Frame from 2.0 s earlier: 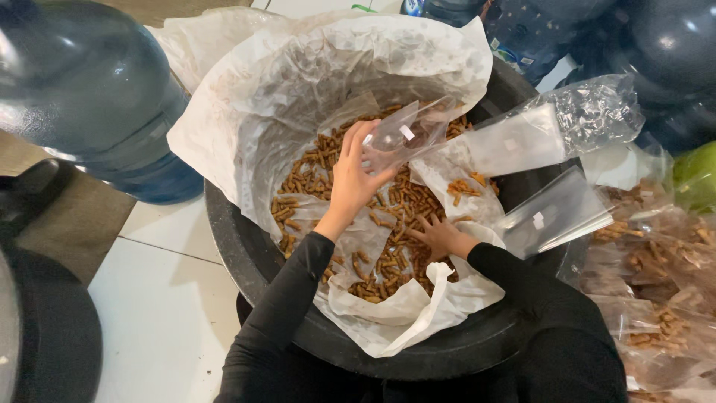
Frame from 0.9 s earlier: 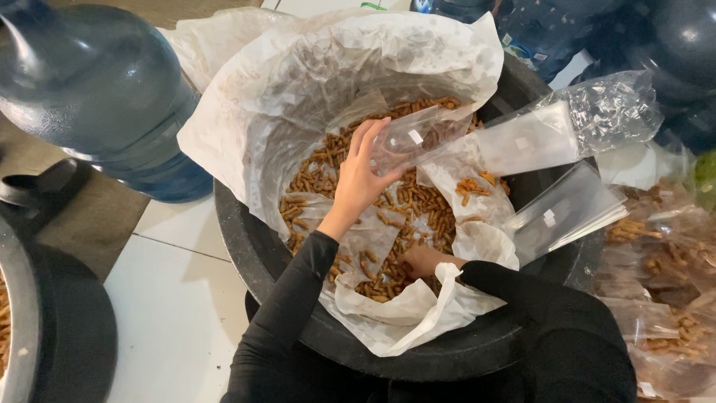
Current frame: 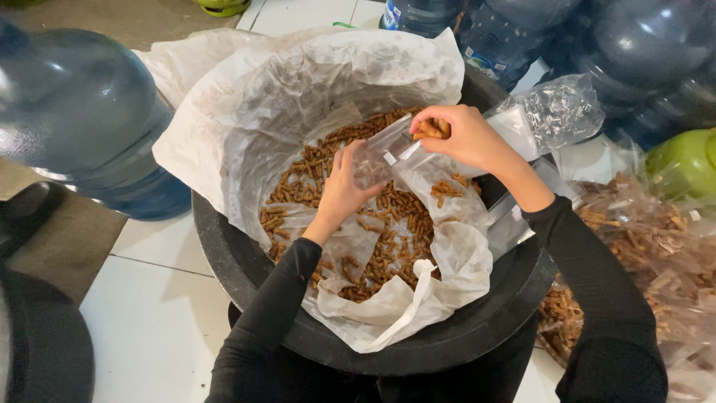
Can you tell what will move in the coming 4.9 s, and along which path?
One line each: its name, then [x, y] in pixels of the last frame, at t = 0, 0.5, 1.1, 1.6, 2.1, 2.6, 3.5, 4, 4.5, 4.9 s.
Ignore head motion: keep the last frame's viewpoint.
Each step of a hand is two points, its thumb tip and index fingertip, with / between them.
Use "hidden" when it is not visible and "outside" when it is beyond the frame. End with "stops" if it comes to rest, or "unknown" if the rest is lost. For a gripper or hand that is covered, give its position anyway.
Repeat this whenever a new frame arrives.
small clear plastic bag with white label: [386, 152] [385, 154] [336, 111] [341, 111] [343, 116] [366, 132] [371, 140] [373, 144] [373, 149] [371, 156]
handful of fried snack sticks: [431, 129] [371, 174] hidden hidden hidden hidden hidden hidden hidden hidden
handful of fried snack sticks: hidden hidden hidden hidden hidden [418, 183] [406, 100] [410, 109] [405, 117] [401, 133]
left hand: [383, 185]/[362, 140] [386, 186]/[361, 140] [352, 147]/[308, 117] [355, 146]/[315, 116] [356, 151]/[314, 118] [367, 167]/[333, 124] [375, 175]/[338, 138] [379, 177]/[341, 142] [380, 183]/[346, 142] [379, 185]/[351, 138]
right hand: [421, 144]/[414, 129] [393, 140]/[389, 134] [367, 274]/[361, 238] [359, 273]/[334, 246] [337, 263]/[328, 245] [418, 202]/[409, 185] [398, 127]/[397, 102] [395, 112]/[394, 109] [394, 130]/[393, 126] [393, 162]/[389, 141]

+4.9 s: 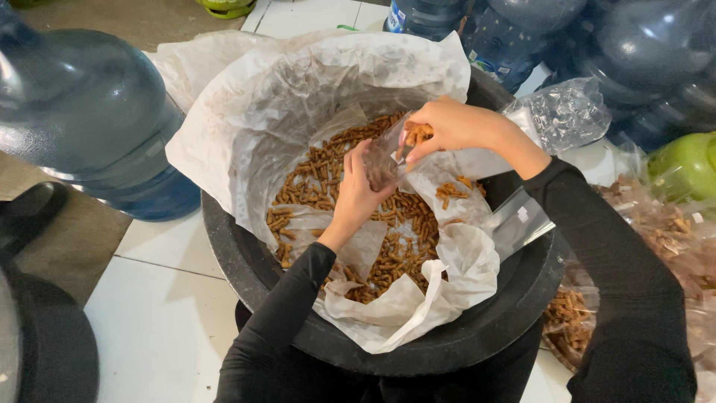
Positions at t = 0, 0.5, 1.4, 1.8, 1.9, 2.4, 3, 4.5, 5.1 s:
small clear plastic bag with white label: [388, 157] [407, 162] [486, 197] outside outside outside outside outside outside
round woven tray of bagged snacks: [649, 280] [649, 280] [649, 280] [649, 280] [649, 280] [649, 280] [649, 280] [670, 293] [702, 314]
handful of fried snack sticks: [418, 134] [406, 172] hidden hidden hidden hidden hidden hidden hidden
left hand: [394, 186]/[368, 140] [379, 174]/[356, 153] [447, 213]/[447, 181] [423, 192]/[420, 188] [419, 196]/[415, 192] [414, 197]/[408, 195] [410, 201]/[406, 199] [408, 196]/[401, 193] [407, 202]/[402, 199]
right hand: [411, 163]/[406, 143] [434, 169]/[414, 144] [562, 169]/[569, 175] outside outside outside outside [627, 366]/[610, 361] outside

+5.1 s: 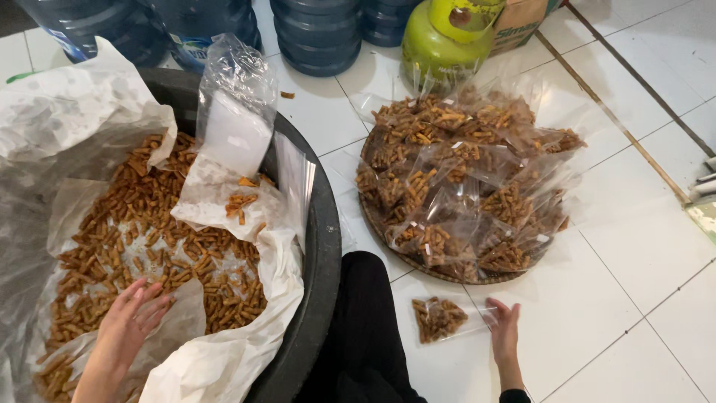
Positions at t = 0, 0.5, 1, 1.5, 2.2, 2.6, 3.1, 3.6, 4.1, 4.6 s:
small clear plastic bag with white label: hidden hidden hidden hidden hidden hidden [298, 181] [298, 170] [219, 203] [131, 307]
clear bag filled with snack sticks: [443, 319] [433, 320] [521, 294] [504, 250] [501, 249] [490, 259] [490, 259] [490, 259] [490, 259] hidden
left hand: [136, 292]/[145, 282] [119, 295]/[126, 285] [121, 296]/[127, 285] [122, 296]/[128, 285] [120, 296]/[130, 283] [190, 246]/[190, 236] [282, 150]/[274, 145] [285, 157]/[284, 157] [213, 177]/[224, 167] [89, 304]/[101, 282]
right hand: [519, 301]/[490, 294] [471, 324]/[472, 323] [547, 287]/[545, 277] [508, 233]/[518, 217] [504, 260]/[529, 252] [404, 265]/[416, 256] [268, 275]/[267, 269] [273, 273]/[273, 269] [269, 282]/[269, 277] [132, 251]/[138, 242]

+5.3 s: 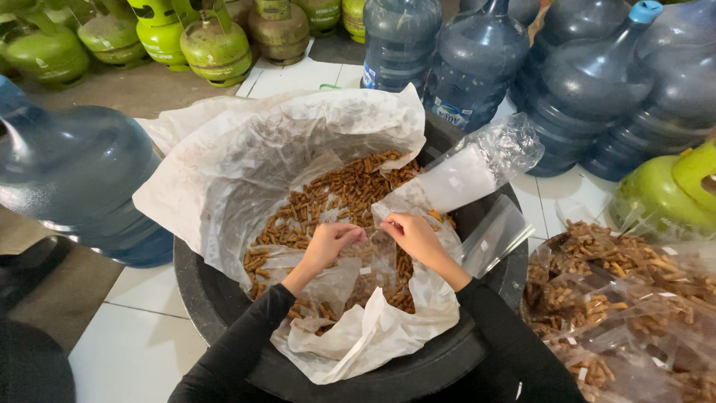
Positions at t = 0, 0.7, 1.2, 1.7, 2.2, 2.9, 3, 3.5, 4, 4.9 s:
small clear plastic bag with white label: [370, 261] [369, 263] [364, 263] [366, 259] [373, 259] [372, 283] [373, 286] [346, 265] [379, 261] [378, 255]
left hand: [357, 230]/[362, 234] [360, 235]/[365, 237] [356, 235]/[358, 232] [359, 238]/[355, 234] [368, 250]/[372, 238] [399, 286]/[410, 272] [401, 289]/[412, 274] [406, 288]/[414, 277] [364, 271]/[386, 231] [362, 264]/[374, 234]
right hand: [382, 227]/[387, 225] [380, 228]/[384, 228] [376, 231]/[382, 233] [378, 238]/[388, 229] [379, 254]/[370, 251] [378, 296]/[380, 294] [381, 298]/[382, 297] [375, 300]/[362, 287] [354, 269]/[356, 249] [363, 261]/[363, 251]

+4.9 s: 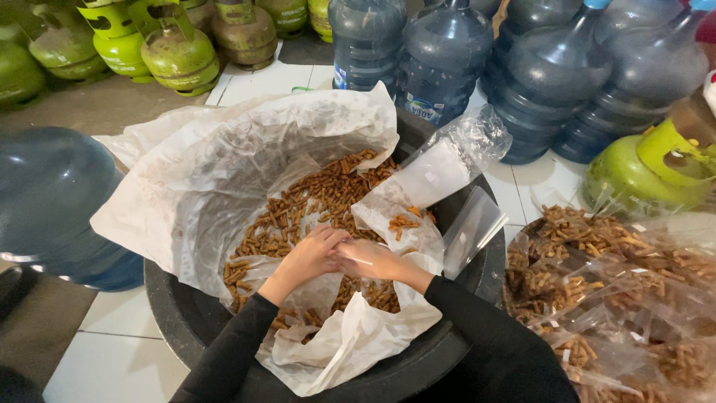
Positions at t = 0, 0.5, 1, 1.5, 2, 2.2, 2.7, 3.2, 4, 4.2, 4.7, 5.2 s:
small clear plastic bag with white label: [354, 257] [314, 205] [318, 212] [314, 216] [296, 198] [288, 194] [279, 189] [311, 203] [310, 201] [311, 207] [313, 211] [310, 224]
handful of fried snack sticks: hidden hidden hidden hidden hidden hidden hidden [351, 252] [322, 166] [324, 176] [325, 183] [323, 197]
left hand: [338, 268]/[347, 236] [314, 230]/[293, 204] [314, 237]/[297, 210] [311, 237]/[295, 206] [307, 224]/[296, 203] [301, 218]/[291, 198] [296, 217]/[285, 197] [312, 229]/[292, 201] [320, 234]/[298, 209] [321, 238]/[299, 211] [325, 239]/[304, 213] [325, 241]/[305, 214]
right hand: [339, 265]/[339, 254] [356, 221]/[359, 210] [339, 324]/[328, 307] [339, 326]/[325, 311] [336, 330]/[329, 336] [337, 336]/[331, 339] [341, 337]/[335, 334] [341, 262]/[336, 255] [310, 185]/[312, 171] [315, 197]/[314, 184] [318, 210]/[317, 193] [319, 219]/[309, 208]

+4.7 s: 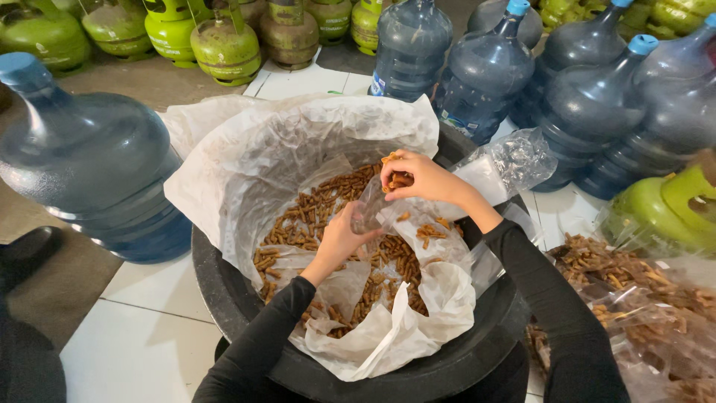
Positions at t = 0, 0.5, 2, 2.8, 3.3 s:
small clear plastic bag with white label: [373, 204] [370, 215] [327, 168] [316, 164] [327, 165]
handful of fried snack sticks: [398, 177] [396, 189] [328, 193] [320, 184] [324, 184]
left hand: [382, 232]/[363, 205] [384, 234]/[365, 205] [347, 204]/[311, 174] [341, 194]/[308, 167] [346, 197]/[307, 166]
right hand: [388, 201]/[389, 185] [390, 210]/[380, 199] [389, 158]/[393, 158] [332, 325]/[332, 282] [328, 327]/[332, 289]

